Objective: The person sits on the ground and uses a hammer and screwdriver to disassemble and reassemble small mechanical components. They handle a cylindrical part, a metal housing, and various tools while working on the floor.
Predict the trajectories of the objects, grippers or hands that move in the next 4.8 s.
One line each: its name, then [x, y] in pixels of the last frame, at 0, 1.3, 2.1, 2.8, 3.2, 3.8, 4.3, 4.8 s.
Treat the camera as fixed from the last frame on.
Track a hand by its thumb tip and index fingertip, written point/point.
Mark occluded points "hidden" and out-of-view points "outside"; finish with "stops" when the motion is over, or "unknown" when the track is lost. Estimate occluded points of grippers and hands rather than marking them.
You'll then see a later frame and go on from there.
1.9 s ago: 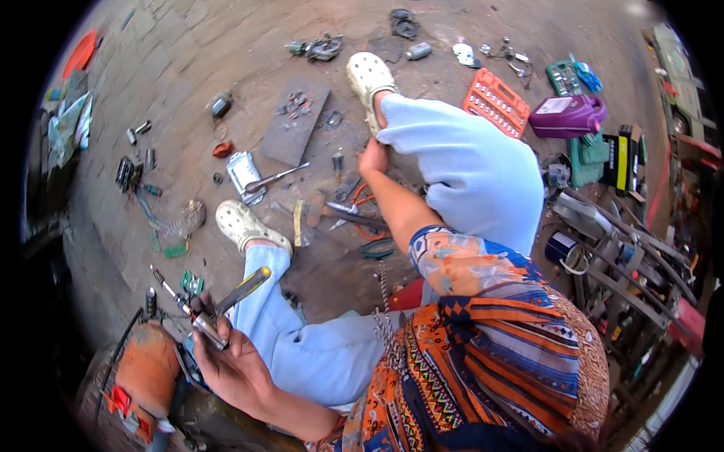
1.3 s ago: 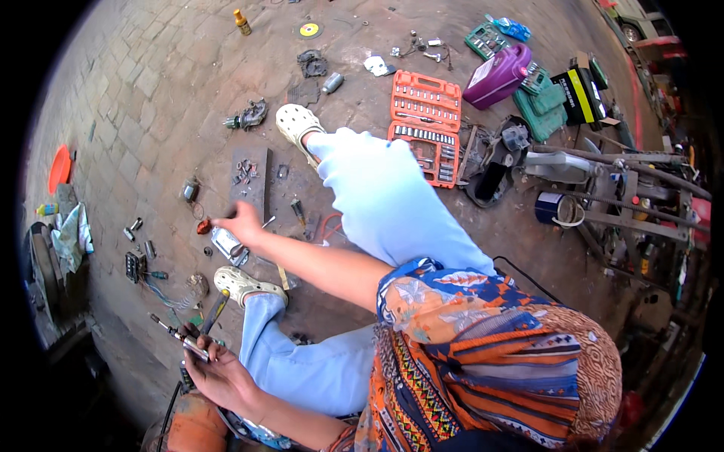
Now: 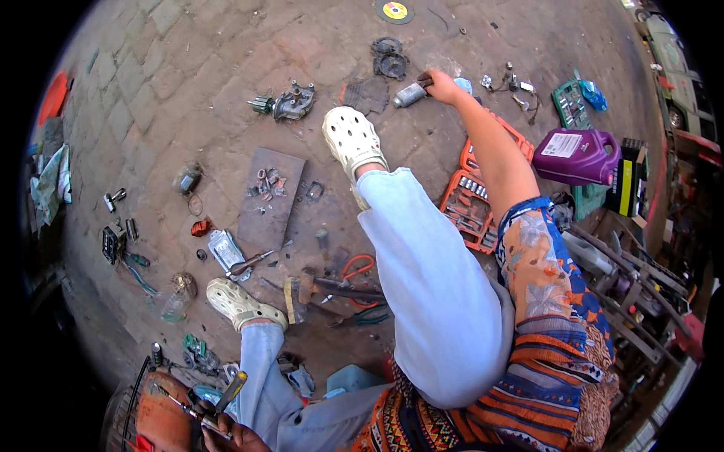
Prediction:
motor armature with worm shaft: [198, 416] [233, 451] outside outside outside outside outside outside
bent-tip screwdriver with black and yellow handle: [226, 399] [227, 391] outside [290, 442] [289, 443] [287, 442] [286, 435] [271, 437]
left hand: [231, 439]/[200, 418] outside/[223, 440] outside outside outside outside outside outside/[234, 451]
right hand: [425, 90]/[415, 80] [263, 409]/[255, 378] outside/[293, 448] [306, 446]/[293, 438] [305, 447]/[293, 439] [303, 444]/[290, 440] [301, 435]/[281, 434] [285, 446]/[274, 430]

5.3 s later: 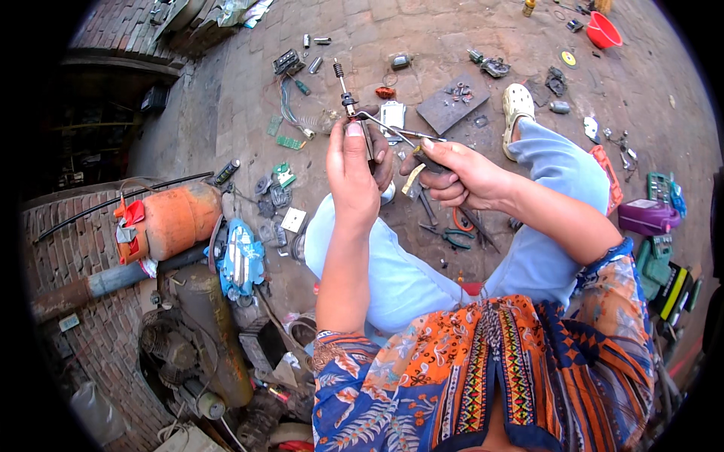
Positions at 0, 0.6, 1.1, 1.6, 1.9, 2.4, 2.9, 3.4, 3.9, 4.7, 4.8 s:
motor armature with worm shaft: [354, 120] [352, 118] [356, 115] [355, 117] [352, 118] [365, 114] [356, 107] [359, 105] [365, 107] [381, 96] [383, 100]
bent-tip screwdriver with black and yellow handle: [413, 146] [432, 120] [426, 129] [425, 126] [419, 141] [423, 113] [429, 119] [426, 114] [424, 110] [447, 113] [452, 115]
left hand: [352, 123]/[375, 111] [349, 130]/[365, 99] [368, 131]/[364, 102] [370, 129]/[367, 113] [370, 129]/[368, 119] [367, 125]/[384, 99] [372, 127]/[362, 97] [371, 119]/[363, 96] [353, 112]/[364, 103] [390, 110]/[401, 115] [397, 113]/[411, 122]
right hand: [426, 138]/[405, 171] [443, 116]/[429, 149] [437, 130]/[430, 145] [434, 128]/[429, 129] [430, 135]/[422, 165] [436, 107]/[425, 147] [437, 119]/[434, 138] [441, 130]/[438, 125] [427, 122]/[441, 112] [446, 126]/[458, 118] [449, 126]/[466, 119]

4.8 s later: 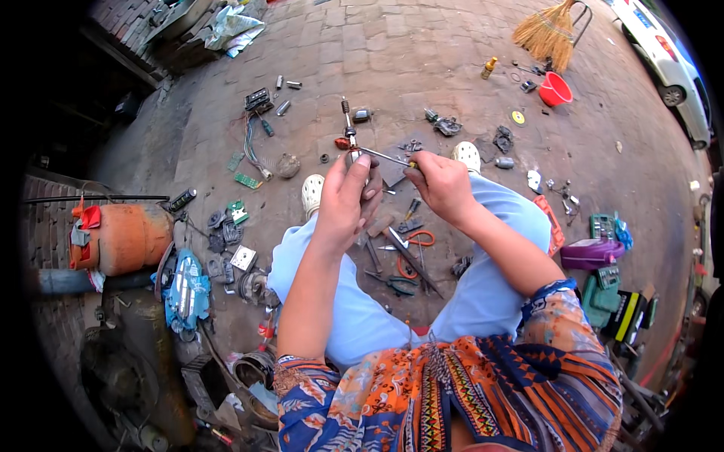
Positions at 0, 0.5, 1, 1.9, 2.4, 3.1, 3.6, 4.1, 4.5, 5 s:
bent-tip screwdriver with black and yellow handle: [408, 164] [402, 163] [395, 180] [406, 160] [406, 163] [402, 164] [401, 153] [405, 160] stops
left hand: [364, 157]/[374, 167] [370, 154]/[379, 155] [367, 167]/[367, 177] [368, 155]/[369, 155] [370, 156]/[361, 151] [362, 160]/[351, 153] [373, 159]/[373, 155] [364, 159]/[358, 152] stops
right hand: [405, 174]/[420, 168] [401, 176]/[416, 173] [399, 176]/[408, 203] [408, 164]/[412, 174] [404, 173]/[422, 169] [401, 172]/[419, 177] [409, 147]/[408, 182] [407, 167]/[420, 169] [404, 172]/[420, 170] [403, 172]/[422, 170]

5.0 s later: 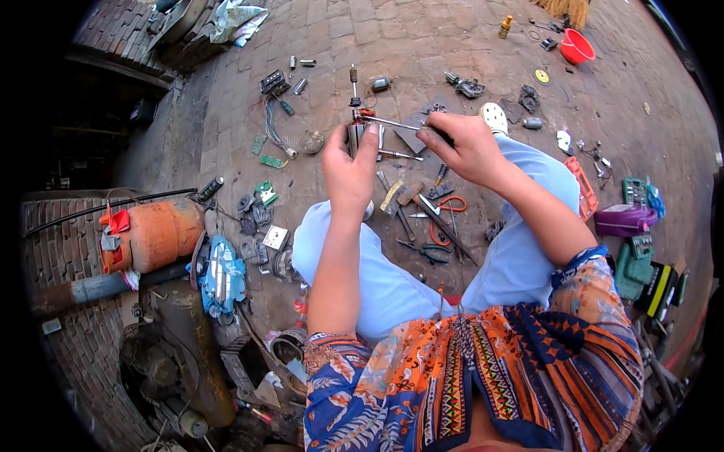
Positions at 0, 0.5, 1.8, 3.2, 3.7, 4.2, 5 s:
motor armature with worm shaft: [356, 119] [357, 120] [390, 117] [356, 113] [366, 116] [366, 123] [371, 123]
bent-tip screwdriver with black and yellow handle: [416, 129] [417, 133] [430, 98] [417, 127] [423, 128] [418, 147] [418, 130]
left hand: [373, 127]/[369, 126] [378, 132]/[366, 129] [398, 129]/[394, 118] [379, 120]/[375, 132] [385, 131]/[391, 136] [376, 146]/[371, 148] [370, 116]/[371, 117]
right hand: [419, 137]/[440, 135] [419, 141]/[434, 139] [420, 107]/[425, 124] [420, 137]/[425, 130] [425, 136]/[430, 130] [414, 142]/[423, 173] [404, 127]/[405, 140]

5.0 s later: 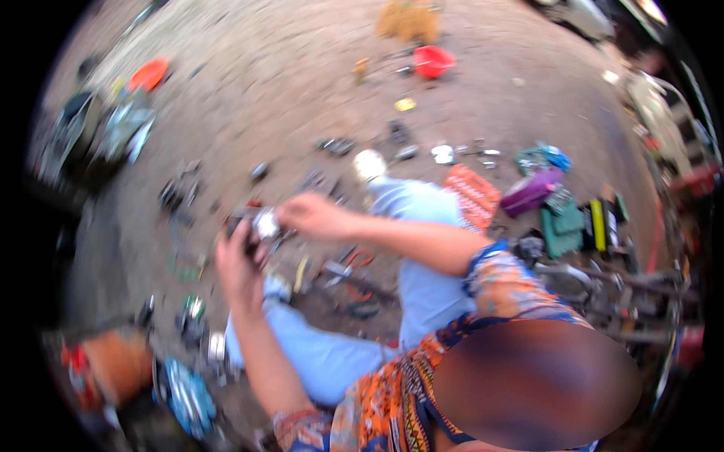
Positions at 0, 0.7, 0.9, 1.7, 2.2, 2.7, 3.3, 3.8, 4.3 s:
motor armature with worm shaft: [241, 229] [230, 224] [226, 224] [238, 221] [231, 226] [229, 228] [229, 230] [234, 234] [235, 226]
bent-tip screwdriver with black and yellow handle: [282, 220] [277, 208] [278, 209] [282, 188] [282, 214] [279, 214] [278, 215] [277, 235] [269, 219]
left hand: [237, 224]/[240, 224] [248, 224]/[252, 222] [248, 223]/[248, 224] [260, 226]/[263, 224] [252, 231]/[254, 230] [251, 229]/[255, 231] [253, 228]/[260, 238] [258, 239]/[257, 252] [250, 232]/[262, 241]
right hand: [271, 221]/[279, 231] [280, 213]/[290, 212] [284, 213]/[292, 214] [284, 190]/[293, 207] [284, 219]/[295, 215] [284, 219]/[296, 210] [282, 220]/[297, 212] [280, 230]/[304, 252] [271, 213]/[290, 239]

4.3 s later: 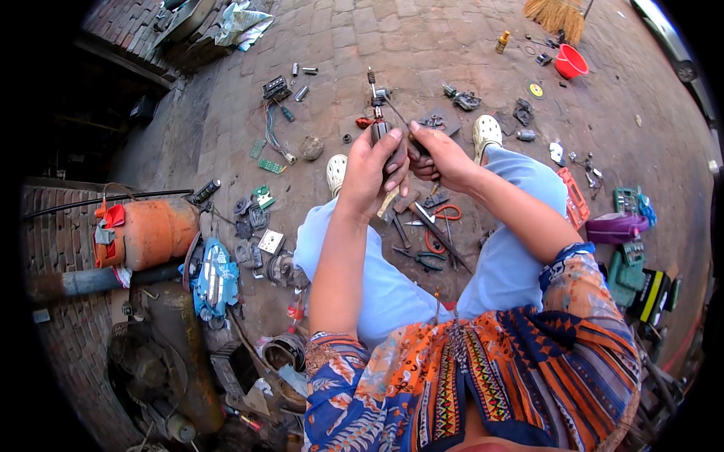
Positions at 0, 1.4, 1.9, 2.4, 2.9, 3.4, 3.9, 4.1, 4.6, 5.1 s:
motor armature with worm shaft: [379, 119] [371, 115] [369, 120] [370, 123] [379, 125] [366, 119] [374, 120] [386, 121] [413, 145] [429, 143]
bent-tip screwdriver with black and yellow handle: [408, 129] [424, 125] [424, 130] [412, 139] [415, 151] [423, 128] [421, 131] [429, 143] [441, 101] [453, 100]
left hand: [394, 130]/[400, 144] [383, 123]/[396, 125] [389, 128]/[389, 129] [387, 132]/[390, 139] [375, 130]/[398, 145] [376, 135]/[392, 139] [388, 135]/[398, 136] [403, 138]/[410, 143] [395, 144]/[425, 163] [419, 154]/[445, 152]
right hand: [413, 124]/[420, 157] [423, 131]/[437, 138] [420, 135]/[438, 139] [415, 138]/[427, 168] [416, 141]/[432, 178] [424, 129]/[431, 151] [420, 135]/[430, 143] [433, 125]/[435, 152] [434, 110]/[427, 119] [434, 122]/[428, 121]

